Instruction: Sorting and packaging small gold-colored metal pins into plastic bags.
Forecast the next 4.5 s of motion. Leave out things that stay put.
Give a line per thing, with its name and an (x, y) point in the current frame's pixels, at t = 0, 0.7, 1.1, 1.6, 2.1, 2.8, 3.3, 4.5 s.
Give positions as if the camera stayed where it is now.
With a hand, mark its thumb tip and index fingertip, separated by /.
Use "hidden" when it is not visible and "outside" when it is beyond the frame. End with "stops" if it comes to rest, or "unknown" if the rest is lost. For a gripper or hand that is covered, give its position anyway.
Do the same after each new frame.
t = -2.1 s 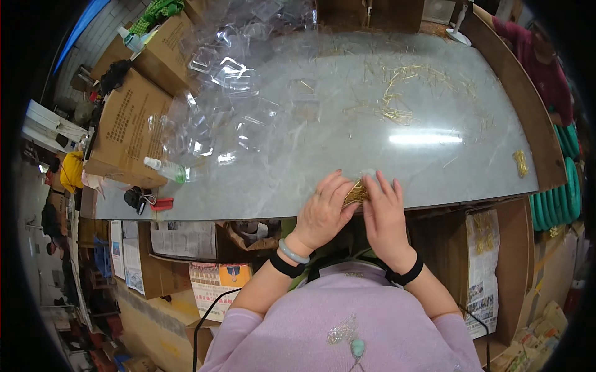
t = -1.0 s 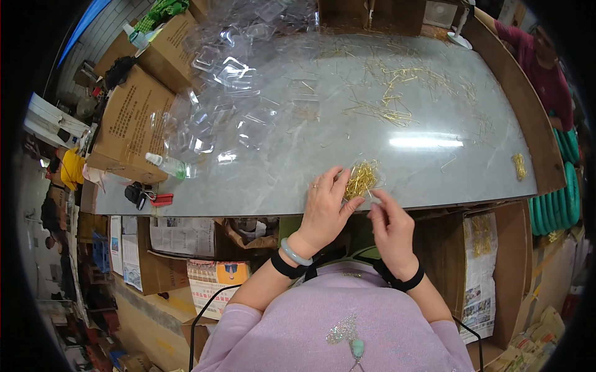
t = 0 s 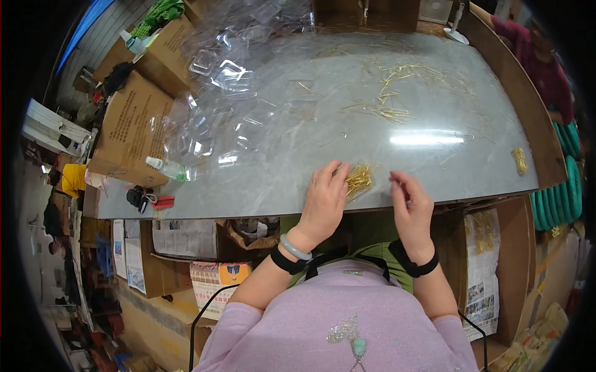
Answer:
clear plastic box of gold pins: (357, 181) (362, 190) (361, 191) (362, 191) (360, 191) (360, 192) (356, 194) (349, 192)
left hand: (348, 190)/(344, 165) (360, 208)/(354, 172) stops
right hand: (391, 185)/(391, 175) (386, 181)/(384, 177) (384, 183)/(385, 170) (381, 177)/(383, 166) (385, 177)/(383, 166) (377, 175)/(380, 165) (357, 201)/(366, 168) (338, 210)/(347, 174)

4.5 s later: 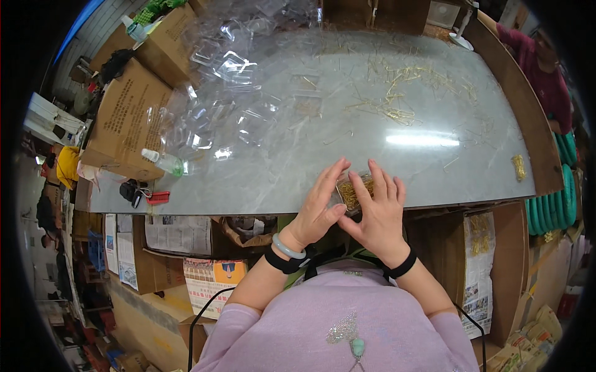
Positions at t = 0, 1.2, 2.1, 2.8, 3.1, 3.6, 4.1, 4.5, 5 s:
clear plastic box of gold pins: (355, 192) (366, 187) (371, 181) (371, 187) (370, 188) (379, 187) (376, 189) (371, 190) (364, 190)
left hand: (347, 207)/(341, 157) (360, 197)/(360, 173) (356, 196)/(346, 158) (358, 193)/(358, 168) (350, 191)/(357, 172) (367, 207)/(368, 181) (367, 208)/(366, 178) (366, 207)/(369, 182) (365, 204)/(362, 174)
right hand: (343, 210)/(354, 174) (361, 200)/(371, 169) (363, 194)/(375, 164) (367, 206)/(378, 161) (360, 203)/(382, 155) (376, 196)/(398, 160) (378, 199)/(390, 165) (378, 189)/(383, 163) (370, 187)/(373, 166)

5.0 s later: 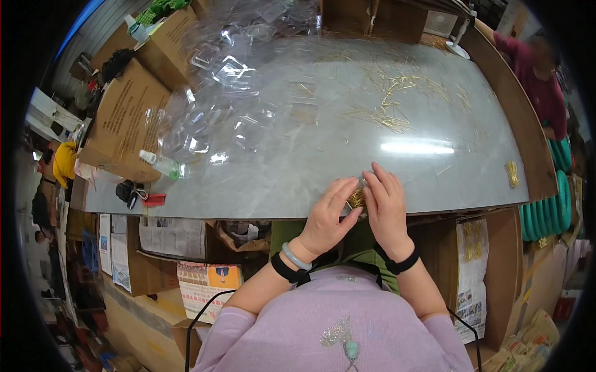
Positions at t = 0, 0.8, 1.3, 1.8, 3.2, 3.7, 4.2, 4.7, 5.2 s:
clear plastic box of gold pins: (357, 196) (363, 190) (384, 187) (381, 186) (370, 191) (367, 191) (373, 192) stops
left hand: (358, 210)/(355, 180) (291, 331)/(308, 307) unknown
right hand: (362, 194)/(365, 173) (360, 201)/(365, 174) (369, 198)/(380, 172) (366, 198)/(377, 170) (313, 342)/(282, 338) outside (394, 189)/(394, 167) (379, 188)/(384, 171) (367, 201)/(381, 167)

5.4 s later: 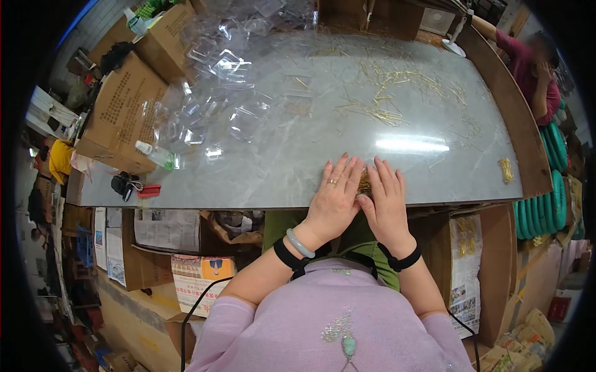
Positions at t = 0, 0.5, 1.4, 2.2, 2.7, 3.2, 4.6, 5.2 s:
clear plastic box of gold pins: (363, 182) (356, 180) (492, 171) stops
bunch of loose gold pins: hidden hidden hidden hidden (367, 157) (355, 164) (345, 174) (333, 170)
left hand: (357, 198)/(359, 162) (338, 185)/(327, 137) (342, 194)/(343, 166) (344, 203)/(347, 173) (343, 194)/(341, 161) (344, 182)/(340, 149) (335, 186)/(337, 159) (323, 186)/(314, 157)
right hand: (358, 196)/(371, 163) (347, 193)/(357, 163) (481, 174)/(495, 166) (440, 132)/(451, 125) (414, 147)/(405, 130) (374, 160)/(371, 152) (358, 180)/(358, 164) (357, 179)/(360, 159)

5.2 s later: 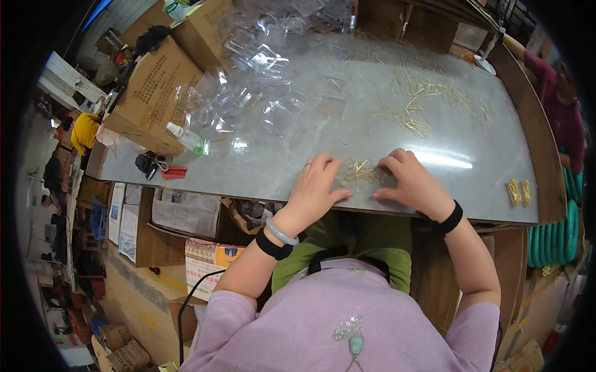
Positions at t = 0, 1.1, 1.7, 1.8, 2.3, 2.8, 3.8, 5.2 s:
bunch of loose gold pins: (359, 173) (363, 179) (362, 188) (363, 187) (349, 181) (366, 188) (369, 190) (363, 176)
left hand: (347, 188)/(342, 158) (356, 189)/(363, 168) (351, 191)/(363, 169) (349, 190)/(360, 168) (341, 194)/(345, 175) (357, 192)/(365, 171) (362, 194)/(368, 167) (360, 189)/(348, 151)
right hand: (381, 184)/(386, 166) (367, 191)/(366, 172) (360, 199)/(366, 162) (364, 196)/(370, 159) (361, 191)/(360, 179) (423, 139)/(413, 124) (396, 171)/(393, 158) (378, 164)/(372, 155)

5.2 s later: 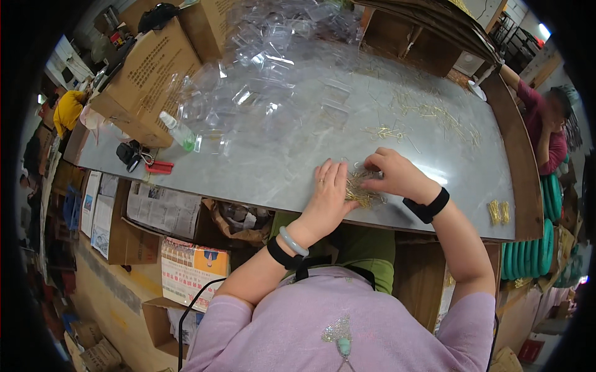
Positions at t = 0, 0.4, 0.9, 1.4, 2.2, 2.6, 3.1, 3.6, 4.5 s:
bunch of loose gold pins: (359, 190) (362, 192) (362, 194) (365, 198) (362, 194) (360, 195) (358, 193) (357, 194) (343, 192)
left hand: (354, 202)/(348, 164) (352, 204)/(355, 170) (352, 204)/(362, 174) (353, 206)/(363, 179) (351, 203)/(363, 170) (346, 201)/(360, 166) (349, 201)/(359, 172) (346, 201)/(355, 165) (336, 200)/(342, 171)
right hand: (374, 179)/(369, 170) (386, 192)/(385, 180) (380, 187)/(370, 175) (379, 195)/(380, 190) (361, 209)/(367, 174) (355, 208)/(361, 179) (370, 201)/(367, 192) (365, 206)/(373, 170) (357, 206)/(350, 184)

